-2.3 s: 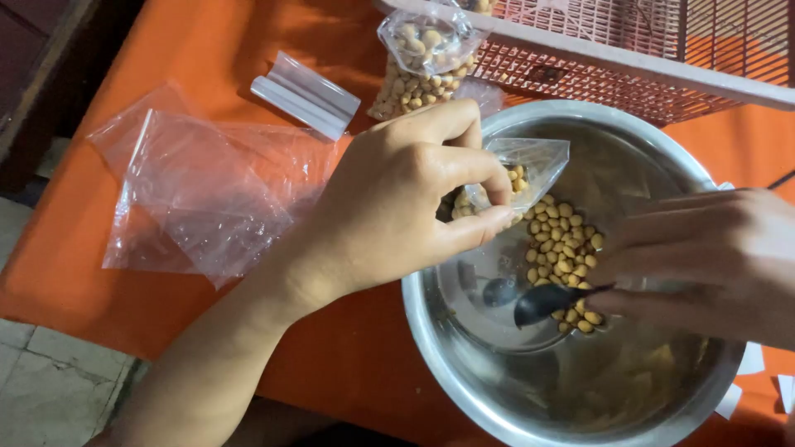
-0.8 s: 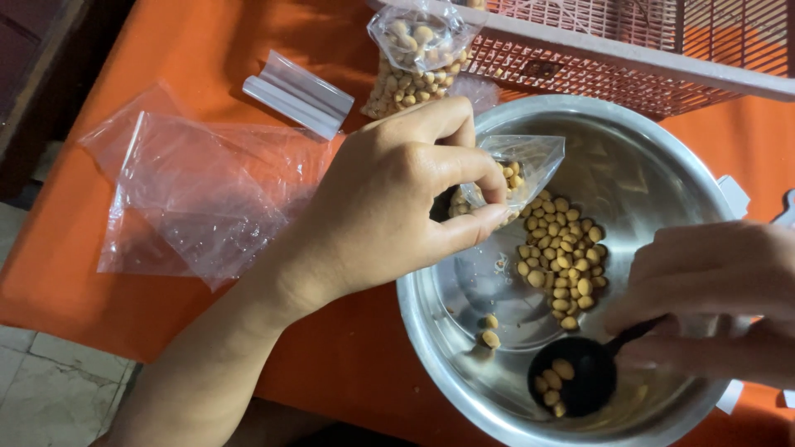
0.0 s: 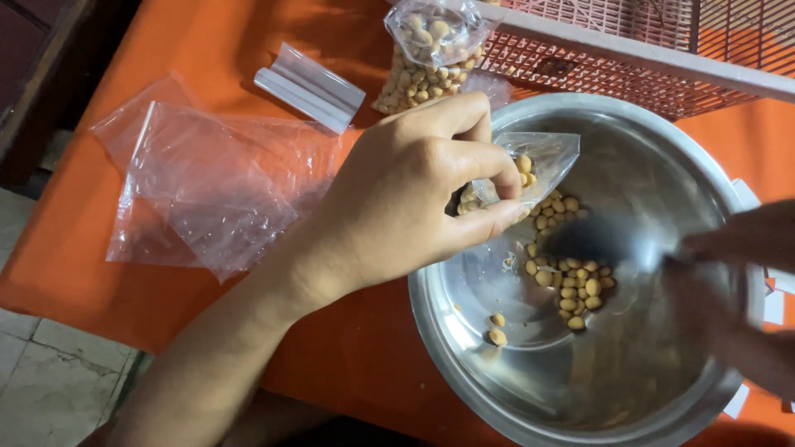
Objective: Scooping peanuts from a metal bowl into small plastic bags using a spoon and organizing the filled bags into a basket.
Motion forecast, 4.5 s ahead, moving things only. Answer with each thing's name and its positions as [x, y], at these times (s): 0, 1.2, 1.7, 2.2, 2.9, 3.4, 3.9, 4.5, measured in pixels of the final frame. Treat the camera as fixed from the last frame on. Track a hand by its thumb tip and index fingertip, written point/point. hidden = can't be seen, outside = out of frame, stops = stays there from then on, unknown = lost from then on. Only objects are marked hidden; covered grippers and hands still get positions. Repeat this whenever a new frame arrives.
black plastic spoon: [602, 241] [583, 143] [562, 263] [567, 335] [620, 218] [607, 147] [574, 316] [591, 338]
right hand: [664, 297]/[677, 260] [640, 180]/[631, 150] [606, 281]/[608, 250] [614, 335]/[599, 321] [685, 247]/[661, 212] [667, 194]/[671, 170] [610, 317]/[612, 304] [648, 332]/[607, 288]

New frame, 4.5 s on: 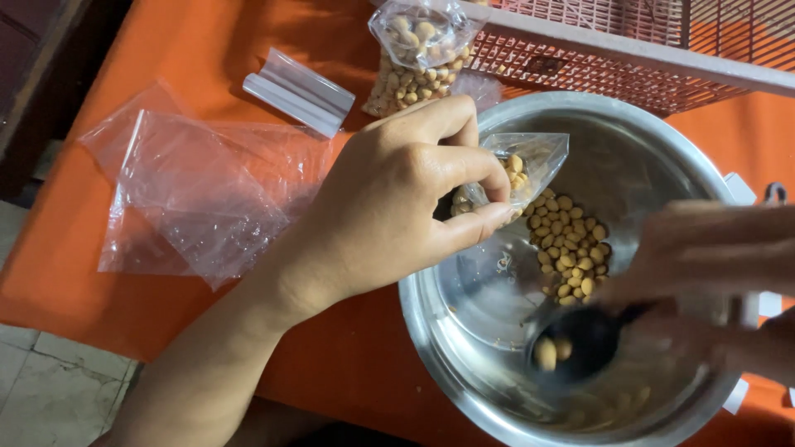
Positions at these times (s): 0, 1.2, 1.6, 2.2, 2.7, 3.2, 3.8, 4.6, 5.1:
black plastic spoon: [584, 338] [576, 285] [576, 345] [613, 204] [609, 183] [511, 311] [583, 311] [578, 338] [601, 213]
right hand: [641, 331]/[600, 287] [618, 265]/[609, 258] [619, 318]/[601, 320] [684, 213]/[655, 184] [663, 232]/[656, 199] [546, 313]/[553, 304] [607, 293]/[619, 293] [604, 335]/[600, 323] [664, 211]/[634, 191]

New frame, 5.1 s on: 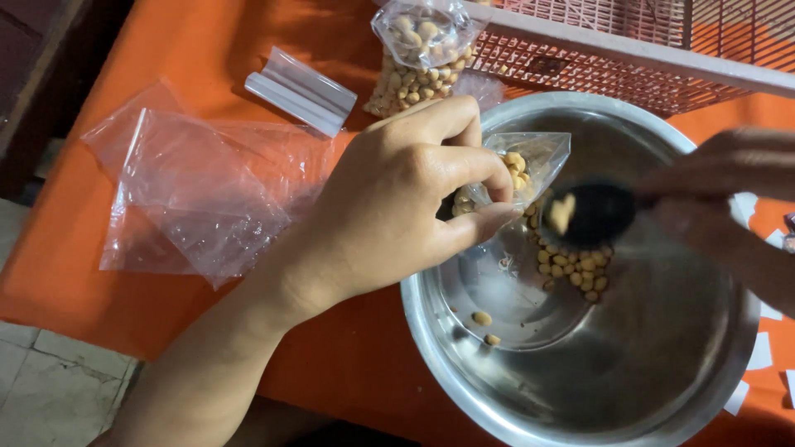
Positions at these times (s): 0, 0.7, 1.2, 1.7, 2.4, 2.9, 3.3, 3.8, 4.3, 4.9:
black plastic spoon: [601, 212] [514, 274] [531, 339] [512, 322] [600, 135] [595, 242] [584, 275] [567, 341] [550, 303] [566, 356]
right hand: [664, 210]/[634, 191] [564, 293]/[555, 270] [576, 343]/[564, 320] [557, 331]/[543, 308] [677, 176]/[648, 147] [664, 258]/[654, 237] [628, 258]/[623, 260] [606, 340]/[595, 321] [587, 303]/[582, 288] [619, 334]/[587, 319]

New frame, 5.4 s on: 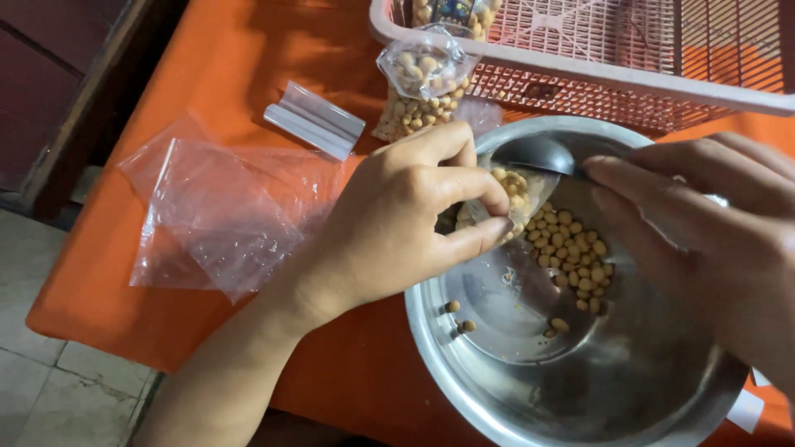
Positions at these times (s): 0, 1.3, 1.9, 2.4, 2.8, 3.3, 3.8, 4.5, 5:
black plastic spoon: [540, 156] [565, 370] [581, 147] [568, 201] [579, 319] [539, 277] [515, 279] [478, 286] [481, 329]
right hand: [600, 189]/[599, 169] [635, 350]/[594, 335] [653, 203]/[641, 178] [632, 218]/[599, 200] [644, 332]/[629, 315] [596, 300]/[581, 264] [566, 287]/[560, 271] [541, 318]/[516, 280] [537, 353]/[521, 312]

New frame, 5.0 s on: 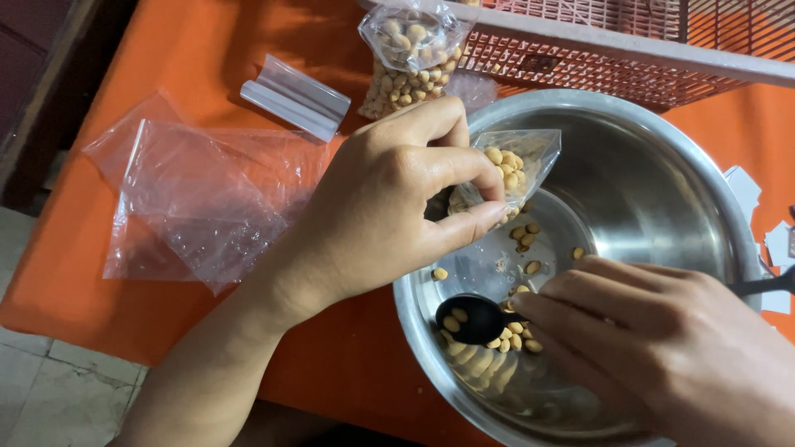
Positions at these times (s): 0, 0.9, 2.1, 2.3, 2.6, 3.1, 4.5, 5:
black plastic spoon: [476, 319] [584, 141] [469, 303] [492, 344] [570, 248] [596, 166] [578, 241] [584, 154]
right hand: [536, 344]/[518, 301] [652, 192]/[654, 164] [536, 357]/[508, 304] [556, 368]/[544, 331] [683, 272]/[638, 248] [695, 236]/[693, 183] [675, 241]/[640, 225] [661, 221]/[654, 188]

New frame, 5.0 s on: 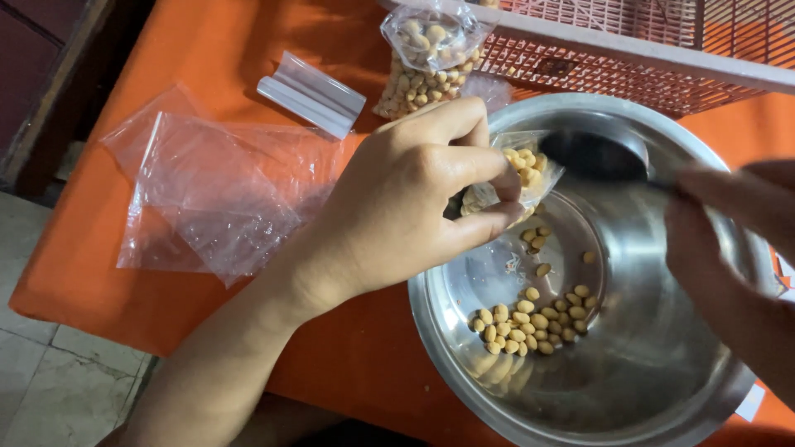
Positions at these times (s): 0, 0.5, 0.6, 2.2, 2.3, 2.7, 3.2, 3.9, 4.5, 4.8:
black plastic spoon: [601, 158] [512, 307] [498, 316] hidden [618, 193] [572, 214] [528, 250] [512, 344] [608, 133] [585, 111]
right hand: [678, 226]/[672, 193] [565, 324]/[563, 302] [556, 335]/[547, 311] unknown

